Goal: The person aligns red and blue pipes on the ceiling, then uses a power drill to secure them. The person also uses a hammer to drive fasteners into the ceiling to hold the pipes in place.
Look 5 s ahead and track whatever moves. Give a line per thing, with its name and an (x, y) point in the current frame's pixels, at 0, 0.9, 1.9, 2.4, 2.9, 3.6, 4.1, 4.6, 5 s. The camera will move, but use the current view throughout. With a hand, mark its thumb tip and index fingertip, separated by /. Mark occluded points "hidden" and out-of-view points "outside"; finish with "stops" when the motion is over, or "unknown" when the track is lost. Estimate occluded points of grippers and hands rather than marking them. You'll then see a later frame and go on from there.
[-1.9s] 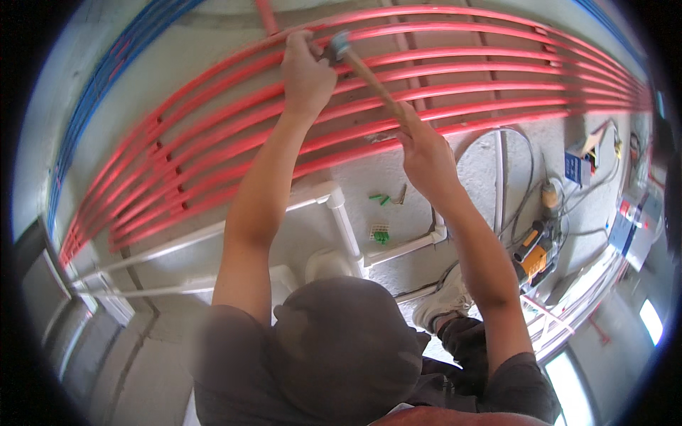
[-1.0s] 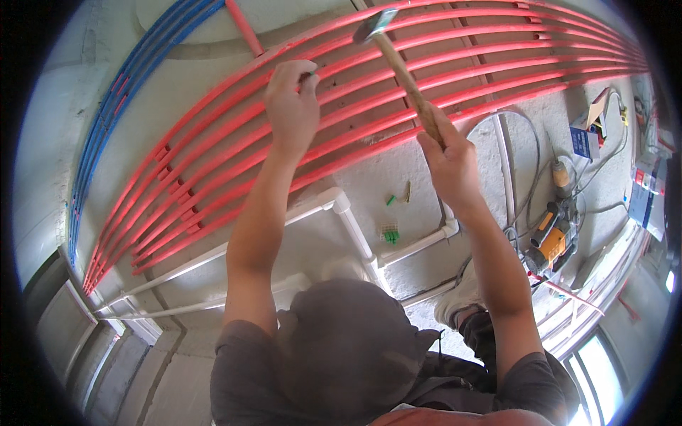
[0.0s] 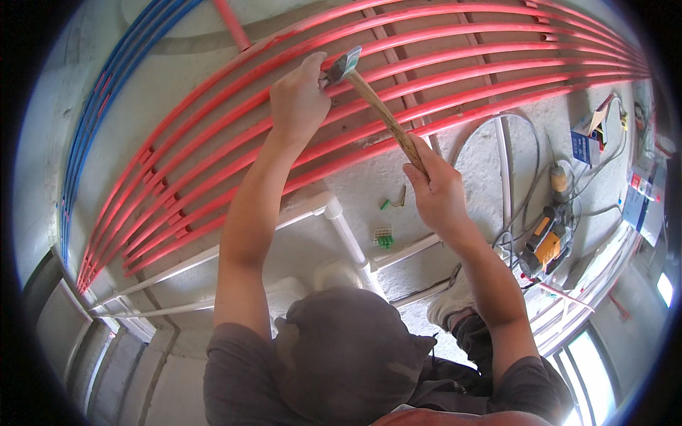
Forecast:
wooden-handled hammer: (380, 109) (370, 108) (395, 114) (388, 132) (383, 128) (390, 128) (379, 127) (394, 115) (397, 120)
green wall plug: (323, 80) (306, 83) hidden hidden hidden hidden hidden hidden hidden
green wall plug: (385, 204) (385, 204) (312, 107) (333, 100) (329, 98) (333, 101) (330, 98) (333, 101) hidden
left hand: (317, 79)/(324, 57) (309, 83)/(298, 66) (322, 111)/(324, 101) (328, 102)/(331, 83) (327, 98)/(326, 73) (327, 102)/(330, 69) (328, 101)/(324, 63) (330, 101)/(320, 63) (319, 108)/(304, 74)
right hand: (409, 168)/(412, 134) (399, 163)/(405, 124) (420, 179)/(426, 145) (415, 190)/(420, 155) (411, 187)/(415, 151) (413, 186)/(419, 150) (411, 184)/(414, 148) (416, 181)/(423, 142) (417, 188)/(424, 150)

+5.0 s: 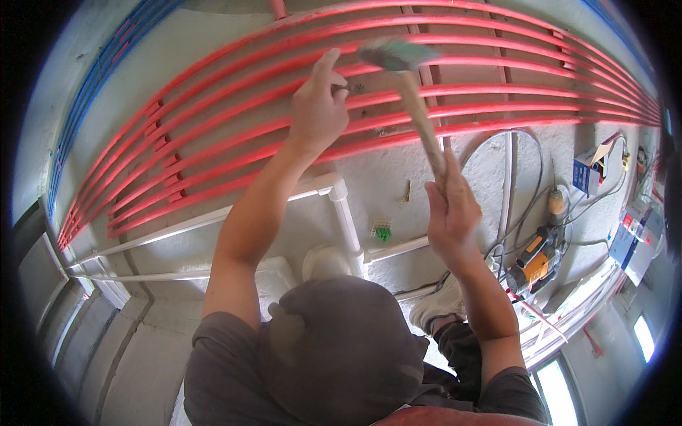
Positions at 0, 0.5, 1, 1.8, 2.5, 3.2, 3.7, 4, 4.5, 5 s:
wooden-handled hammer: (419, 114) (394, 121) (449, 186) (451, 220) stops
handful of brass screws: hidden hidden hidden hidden hidden hidden hidden hidden (597, 176) (569, 195)
left hand: (343, 90)/(335, 54) (331, 109)/(335, 75) (322, 106)/(334, 93) (378, 169)/(386, 163) (357, 173)/(362, 169) (379, 183)/(381, 181) (373, 185)/(375, 184) (370, 186)/(372, 184) (364, 176)/(368, 173) (489, 154)/(495, 162)
right hand: (427, 183)/(442, 146) (416, 178)/(425, 141) (472, 220)/(478, 201) (477, 230)/(485, 218) (575, 172)/(577, 169) (586, 164)/(583, 158) (583, 166)/(582, 165) (588, 171)/(587, 170) (600, 170)/(598, 168) (566, 195)/(566, 188)

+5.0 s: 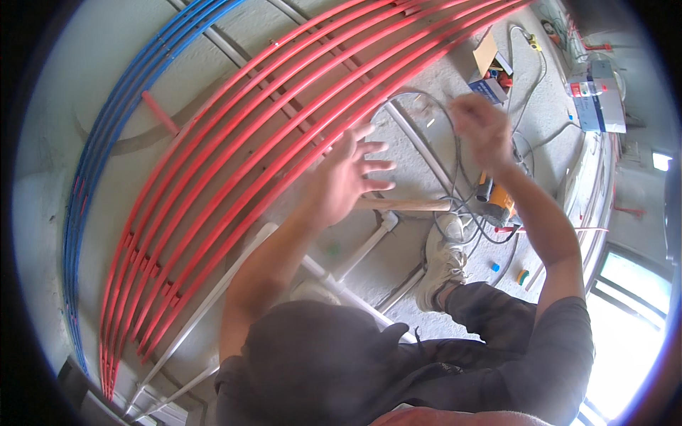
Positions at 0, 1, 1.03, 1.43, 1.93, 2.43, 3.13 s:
wooden-handled hammer: (396, 204) (382, 204) (385, 205) (375, 180) (314, 114) (249, 108) (273, 108)
handful of brass screws: (458, 111) (411, 137) (411, 136) (394, 163) stops
single metal screw: hidden hidden hidden (244, 131) (192, 160) (201, 135) (217, 119)
left hand: (353, 136)/(376, 137) (410, 154)/(409, 149) (410, 155)/(410, 150) (263, 124)/(259, 115) (203, 154)/(194, 145) (214, 138)/(197, 125) (229, 124)/(207, 108)
right hand: (454, 113)/(451, 108) (407, 213)/(406, 197) (407, 214)/(405, 197) (401, 210)/(401, 203) (340, 158)/(344, 153) (288, 145)/(291, 132) (302, 147)/(304, 142)

